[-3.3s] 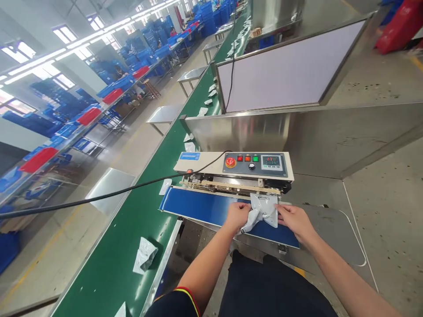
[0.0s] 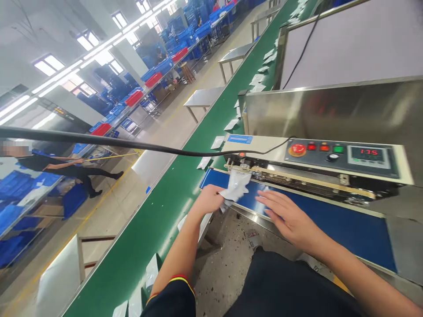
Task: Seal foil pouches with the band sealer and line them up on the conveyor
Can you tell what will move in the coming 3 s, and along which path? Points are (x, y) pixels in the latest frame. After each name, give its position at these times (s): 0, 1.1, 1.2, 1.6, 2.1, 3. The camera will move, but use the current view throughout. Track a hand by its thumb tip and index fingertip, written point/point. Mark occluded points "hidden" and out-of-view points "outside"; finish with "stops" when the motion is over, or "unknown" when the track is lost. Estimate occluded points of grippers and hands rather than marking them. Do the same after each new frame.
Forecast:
silver foil pouch: (232, 192) (420, 245) (414, 236) (386, 215) (315, 201) (315, 201)
silver foil pouch: (224, 205) hidden hidden (356, 225) (284, 225) (389, 231)
left hand: (223, 195)/(223, 201) (384, 222)/(381, 238) (380, 216)/(377, 229) (356, 204)/(356, 212) (288, 196)/(281, 215) (363, 209)/(365, 222)
right hand: (268, 211)/(255, 202) outside outside/(422, 233) (393, 210)/(389, 215) (328, 239)/(327, 222) outside/(419, 238)

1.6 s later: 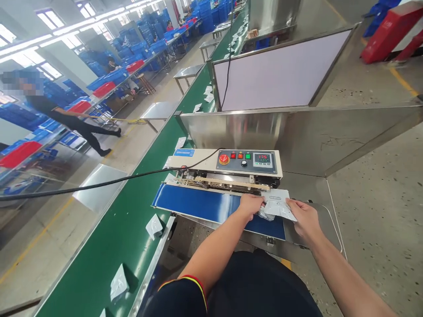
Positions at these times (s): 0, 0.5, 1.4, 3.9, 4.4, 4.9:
silver foil pouch: (279, 203) (239, 202) (239, 202) hidden hidden hidden
silver foil pouch: (266, 215) (217, 230) (280, 215) hidden hidden hidden
silver foil pouch: hidden hidden hidden (157, 159) (116, 264) (116, 296)
silver foil pouch: hidden hidden hidden hidden outside (92, 308)
left hand: (265, 198)/(264, 205) (218, 203)/(217, 221) (268, 201)/(269, 212) (155, 159)/(157, 163) (103, 264)/(112, 259) (118, 297)/(117, 282)
right hand: (282, 199)/(283, 202) (245, 232)/(248, 218) (293, 211)/(294, 215) unknown

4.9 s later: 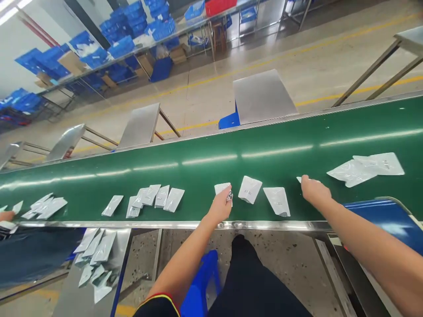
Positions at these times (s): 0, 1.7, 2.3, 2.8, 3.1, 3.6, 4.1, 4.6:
silver foil pouch: (228, 195) (267, 215) hidden hidden hidden hidden hidden hidden
silver foil pouch: (221, 188) (257, 214) hidden hidden outside stops
silver foil pouch: (301, 180) (307, 248) hidden outside outside stops
silver foil pouch: (277, 201) (321, 272) hidden hidden hidden hidden hidden hidden
left hand: (230, 200)/(233, 187) (251, 207)/(263, 207) unknown
right hand: (307, 186)/(303, 183) (334, 269)/(315, 256) unknown

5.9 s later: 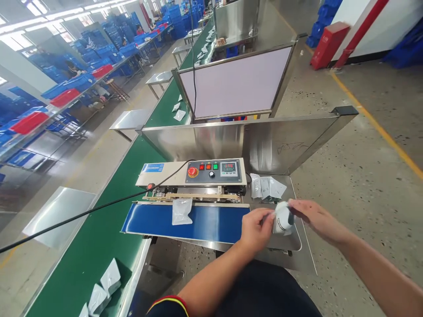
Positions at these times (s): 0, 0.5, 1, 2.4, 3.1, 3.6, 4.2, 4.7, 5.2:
silver foil pouch: (283, 218) (255, 215) (217, 213) (144, 211) hidden hidden hidden hidden hidden
silver foil pouch: hidden hidden hidden hidden (117, 284) (111, 275) (114, 261) (88, 312) outside
silver foil pouch: hidden hidden hidden hidden (129, 289) (126, 278) (124, 264) outside outside
bunch of silver foil pouches: hidden hidden hidden hidden (148, 232) (155, 225) (149, 214) (148, 223) (141, 241)
left hand: (273, 213)/(277, 213) (244, 202)/(246, 212) (213, 214)/(215, 214) (207, 216)/(208, 214) (143, 291)/(125, 281) (143, 278)/(129, 262) (133, 267)/(131, 254) outside/(107, 302) outside
right hand: (287, 205)/(288, 218) (261, 210)/(259, 216) (283, 195)/(287, 199) unknown

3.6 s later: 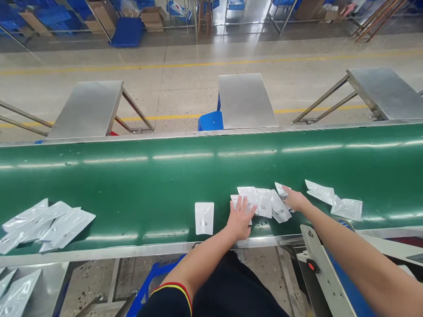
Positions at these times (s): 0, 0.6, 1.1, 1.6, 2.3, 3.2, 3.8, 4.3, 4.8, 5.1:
silver foil pouch: (247, 196) (251, 186) (218, 191) (204, 206) (252, 218) hidden hidden hidden hidden hidden
silver foil pouch: (237, 203) (241, 188) (209, 196) (198, 209) (224, 215) hidden hidden hidden hidden outside
bunch of silver foil pouches: (281, 203) (291, 190) (279, 194) (263, 196) (244, 218) outside outside stops
left hand: (248, 227)/(255, 204) (247, 206)/(254, 195) (216, 211)/(220, 196) (206, 222)/(211, 205) (220, 222)/(230, 209) outside outside unknown
right hand: (286, 198)/(285, 183) (295, 201)/(290, 183) (272, 207)/(280, 182) (258, 204)/(270, 185) (253, 237)/(254, 208) unknown

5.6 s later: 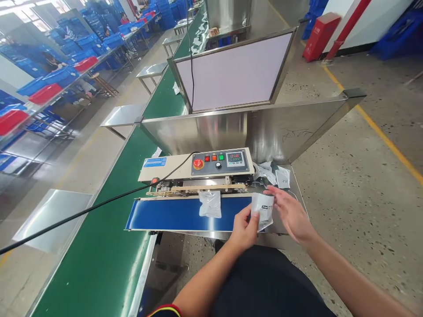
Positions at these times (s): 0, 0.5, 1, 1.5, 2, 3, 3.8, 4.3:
silver foil pouch: (262, 210) (269, 209) (233, 204) (200, 204) (200, 204) hidden hidden hidden
silver foil pouch: hidden hidden (267, 180) (278, 188) (271, 207) (204, 202) stops
silver foil pouch: (283, 177) (283, 177) (283, 177) (283, 177) (283, 177) (299, 189) (251, 200) (215, 201)
left hand: (260, 210)/(266, 207) (257, 202)/(258, 214) (221, 202)/(219, 201) (271, 199)/(268, 190) (260, 197)/(262, 211) (284, 200)/(282, 190) (241, 189)/(240, 195) (237, 202)/(240, 202)
right hand: (276, 192)/(265, 190) (278, 205)/(275, 207) (263, 179)/(266, 181) (285, 179)/(288, 183) (281, 203)/(281, 209) (300, 178)/(314, 182) (259, 191)/(261, 196) (275, 176)/(282, 177)

